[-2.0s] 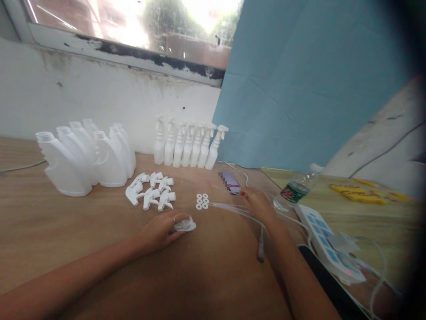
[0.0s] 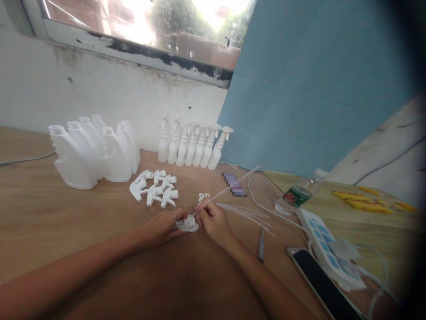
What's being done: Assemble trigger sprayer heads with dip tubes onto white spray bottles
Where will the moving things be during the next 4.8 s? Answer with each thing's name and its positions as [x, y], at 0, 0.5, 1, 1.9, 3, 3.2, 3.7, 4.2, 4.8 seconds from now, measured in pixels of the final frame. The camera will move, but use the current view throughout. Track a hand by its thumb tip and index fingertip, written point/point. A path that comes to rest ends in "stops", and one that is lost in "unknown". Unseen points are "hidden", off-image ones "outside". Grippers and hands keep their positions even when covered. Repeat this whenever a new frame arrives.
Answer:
white trigger sprayer head: [188, 224] [188, 224] [186, 224] [243, 187] [224, 192] [213, 203] stops
translucent dip tube: [227, 189] [212, 188] [213, 194] [204, 185] [199, 199] hidden hidden hidden hidden
white spray bottle: [73, 162] [73, 162] [73, 162] [73, 157] [166, 202] [172, 207] [172, 210] stops
left hand: [184, 232]/[187, 221] [183, 231]/[186, 219] [184, 230]/[183, 217] [91, 167]/[58, 157] [153, 211]/[163, 188] [160, 218]/[171, 193] stops
right hand: [199, 205]/[201, 214] [192, 211]/[195, 218] [193, 217]/[192, 211] [242, 187]/[236, 190] [219, 199]/[216, 195] [206, 210]/[207, 200] stops

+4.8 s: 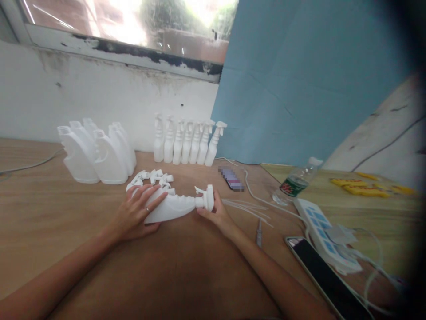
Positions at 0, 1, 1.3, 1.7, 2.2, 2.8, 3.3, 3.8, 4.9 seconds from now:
white trigger sprayer head: [206, 198] [209, 205] [211, 199] [219, 203] [230, 194] [222, 168] [233, 132] hidden [227, 133]
white spray bottle: [167, 208] [168, 214] [169, 211] [176, 216] [180, 220] [182, 206] [217, 164] hidden [215, 161]
white trigger sprayer head: [168, 193] [168, 193] [168, 193] [168, 193] [168, 193] [168, 193] [165, 193] [165, 199] [182, 211]
white ring gasket: [205, 192] [205, 192] [205, 192] [205, 192] [205, 192] [205, 192] [205, 192] [205, 192] [187, 206]
left hand: [158, 219]/[167, 193] [158, 223]/[168, 198] [160, 220]/[168, 195] [167, 228]/[173, 201] [165, 220]/[165, 191] [171, 232]/[172, 208] [161, 209]/[168, 194] [163, 215]/[166, 203] [175, 213]/[180, 208]
right hand: [200, 207]/[204, 192] [197, 213]/[202, 210] [201, 213]/[200, 194] [207, 211]/[206, 196] [219, 205]/[215, 186] [189, 213]/[199, 193] [214, 163]/[221, 155] unknown

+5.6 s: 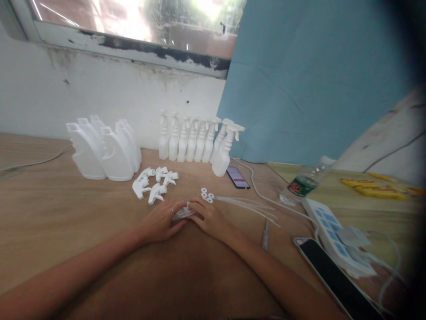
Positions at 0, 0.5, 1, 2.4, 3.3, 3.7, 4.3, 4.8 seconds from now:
white trigger sprayer head: [184, 212] [186, 211] [187, 210] [187, 213] [186, 213] [184, 212] [215, 201] [262, 178]
translucent dip tube: hidden hidden hidden [219, 183] [205, 177] [191, 177] [213, 172] [212, 170]
left hand: [184, 221]/[188, 206] [181, 217]/[189, 207] [180, 217]/[187, 209] [180, 219]/[187, 205] [180, 221]/[190, 203] [181, 220]/[187, 203] [146, 173]/[144, 162] [131, 166]/[102, 150]
right hand: [190, 216]/[186, 210] [188, 220]/[181, 204] [237, 197]/[231, 197] [202, 199]/[201, 202] [190, 202]/[193, 209] [193, 206]/[191, 199] [219, 200]/[214, 187] [257, 177]/[252, 174]

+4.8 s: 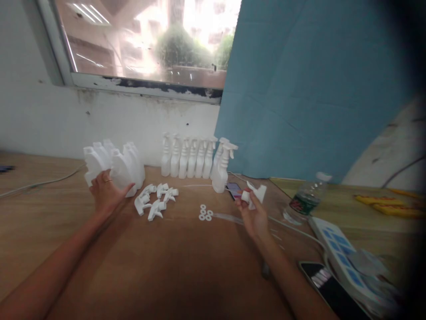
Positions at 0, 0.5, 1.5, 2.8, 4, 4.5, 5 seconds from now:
white trigger sprayer head: [255, 194] [246, 197] [246, 197] [214, 208] [213, 213] stops
white spray bottle: [122, 174] [129, 176] [152, 189] [178, 214] [179, 218] stops
left hand: [133, 183]/[110, 168] [135, 188]/[120, 170] [150, 200]/[148, 179] [166, 227]/[178, 206] [167, 230]/[179, 212] stops
right hand: [249, 193]/[245, 190] [246, 194]/[241, 193] [253, 193]/[242, 194] [213, 211]/[215, 203] [208, 218]/[212, 210] [205, 224]/[211, 206] [206, 219]/[207, 214]

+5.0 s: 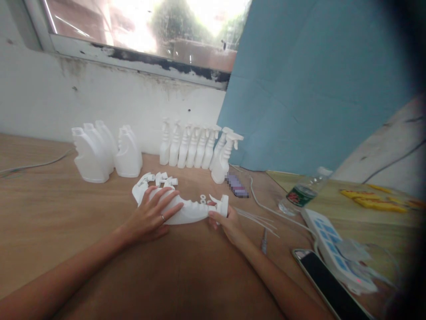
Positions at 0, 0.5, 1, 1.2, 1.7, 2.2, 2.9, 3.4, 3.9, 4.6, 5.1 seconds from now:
white trigger sprayer head: [220, 206] [220, 208] [215, 213] [216, 214] [243, 162] [210, 133] [223, 136] stops
white spray bottle: [182, 212] [183, 213] [150, 223] [153, 219] [195, 194] [205, 166] [215, 162] [212, 165] stops
white trigger sprayer head: [157, 197] [157, 197] [157, 197] [157, 197] [157, 197] [157, 197] [157, 197] [160, 195] [166, 201] [178, 210] [181, 212]
left hand: [168, 222]/[183, 204] [171, 224]/[184, 205] [203, 230]/[200, 213] [203, 230]/[201, 212] [184, 195]/[186, 176] [205, 173]/[200, 165] [215, 174]/[206, 165] [165, 197]/[163, 190] [172, 213]/[172, 198] [172, 212]/[178, 207] [175, 213]/[180, 207]
right hand: [209, 211]/[210, 205] [209, 208]/[210, 208] [201, 222]/[203, 219] [201, 222]/[203, 219] [234, 194]/[230, 185] [212, 213]/[208, 203] [200, 211]/[200, 198] [189, 210]/[191, 202] [192, 205]/[193, 194] [190, 215]/[186, 213] [194, 209]/[192, 210]

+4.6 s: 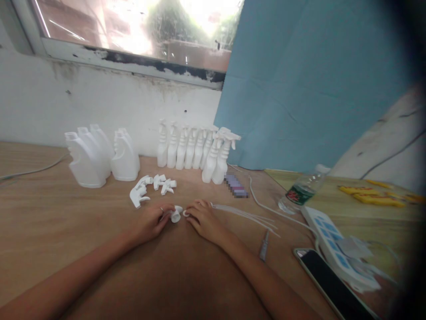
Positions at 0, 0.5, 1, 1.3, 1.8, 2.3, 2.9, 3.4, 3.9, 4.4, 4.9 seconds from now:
white trigger sprayer head: [176, 214] [178, 216] [180, 219] stops
translucent dip tube: hidden hidden hidden hidden hidden hidden [236, 209] [240, 204] [242, 176] [185, 197] [195, 177]
left hand: [170, 216]/[176, 210] [173, 217]/[178, 210] [175, 220]/[181, 212] [173, 225]/[181, 216] [174, 227]/[181, 219] [174, 227]/[179, 219] [173, 227]/[179, 217] [173, 228]/[179, 218] [173, 229]/[179, 219] [174, 229]/[183, 212] [174, 230]/[184, 213]
right hand: [188, 218]/[185, 216] [192, 212]/[190, 213] [186, 223]/[179, 213] [184, 226]/[180, 217] [183, 226]/[179, 221] [188, 224]/[180, 209] [247, 213]/[242, 212] [247, 207]/[246, 208] [237, 180]/[239, 181] [199, 210]/[200, 212] [192, 179]/[195, 196]

